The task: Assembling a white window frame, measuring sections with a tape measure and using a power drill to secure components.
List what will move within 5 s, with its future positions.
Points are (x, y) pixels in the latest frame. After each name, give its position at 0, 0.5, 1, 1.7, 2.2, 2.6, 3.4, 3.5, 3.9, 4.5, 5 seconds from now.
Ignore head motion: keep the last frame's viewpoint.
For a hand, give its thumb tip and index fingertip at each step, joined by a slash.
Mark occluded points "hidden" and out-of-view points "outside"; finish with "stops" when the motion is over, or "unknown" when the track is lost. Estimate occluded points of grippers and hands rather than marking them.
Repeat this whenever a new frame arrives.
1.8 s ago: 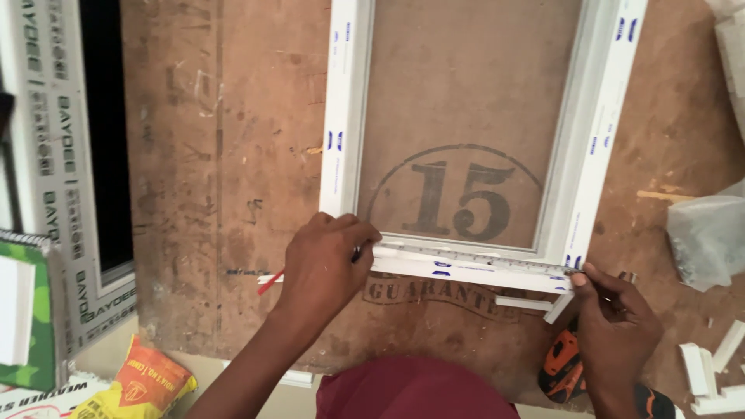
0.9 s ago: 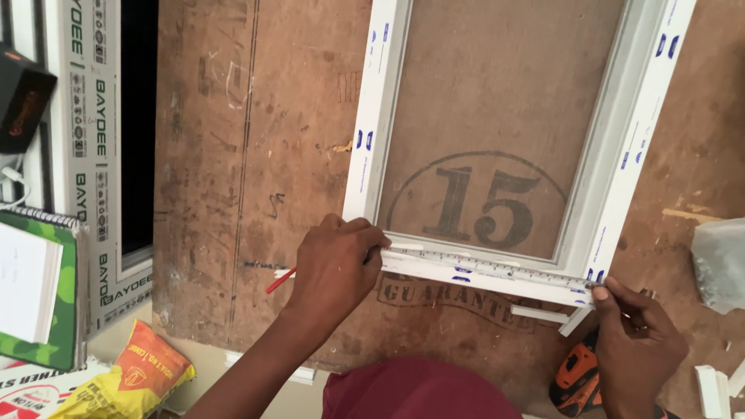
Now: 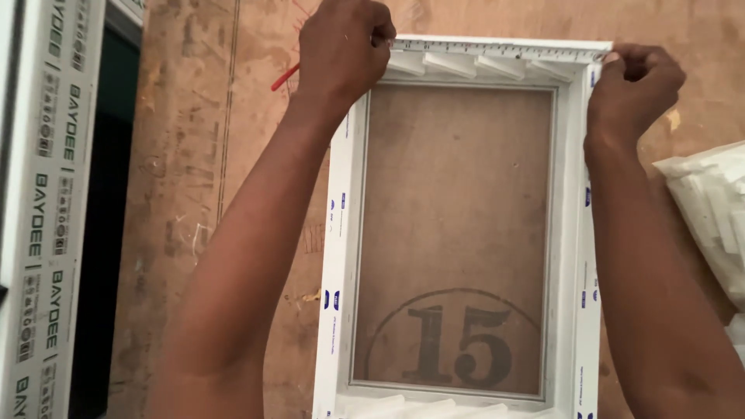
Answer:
tape measure: (498, 50) (498, 46) (498, 43) (493, 40) (494, 39) (494, 39) (496, 38) (495, 38) (496, 39) (496, 43) (481, 46)
red pencil: (286, 77) (290, 83) (295, 99) (293, 101) (294, 101) (294, 102) (295, 101) (294, 102) (294, 103) (296, 106) (292, 128)
left hand: (379, 37)/(386, 37) (372, 40)/(382, 37) (374, 52)/(384, 41) (372, 51)/(381, 35) (371, 51)/(379, 37) (371, 52)/(378, 38) (372, 52)/(378, 37) (373, 51)/(378, 37) (372, 53)/(378, 39) (373, 55)/(379, 41) (342, 52)/(347, 40)
right hand: (613, 64)/(612, 59) (620, 56)/(618, 51) (619, 53)/(615, 50) (621, 50)/(618, 43) (623, 50)/(619, 42) (622, 49)/(621, 41) (623, 47)/(621, 40) (623, 48)/(621, 41) (622, 49)/(620, 42) (622, 51)/(617, 45) (620, 57)/(616, 50)

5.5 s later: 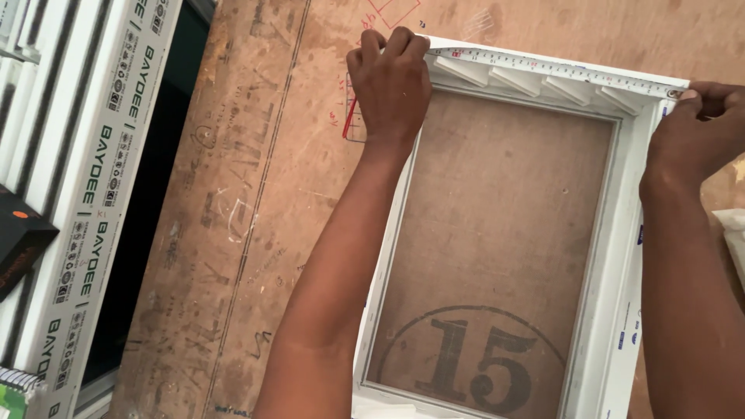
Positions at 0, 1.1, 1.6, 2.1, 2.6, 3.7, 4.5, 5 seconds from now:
tape measure: (552, 71) (497, 372) outside outside outside outside outside (506, 315)
red pencil: (350, 118) (249, 392) outside outside outside outside outside (266, 338)
left hand: (414, 59)/(423, 47) (354, 362)/(365, 358) outside outside outside outside outside (365, 310)/(375, 303)
right hand: (691, 104)/(690, 95) (642, 399)/(644, 396) outside outside outside outside outside (650, 334)/(649, 332)

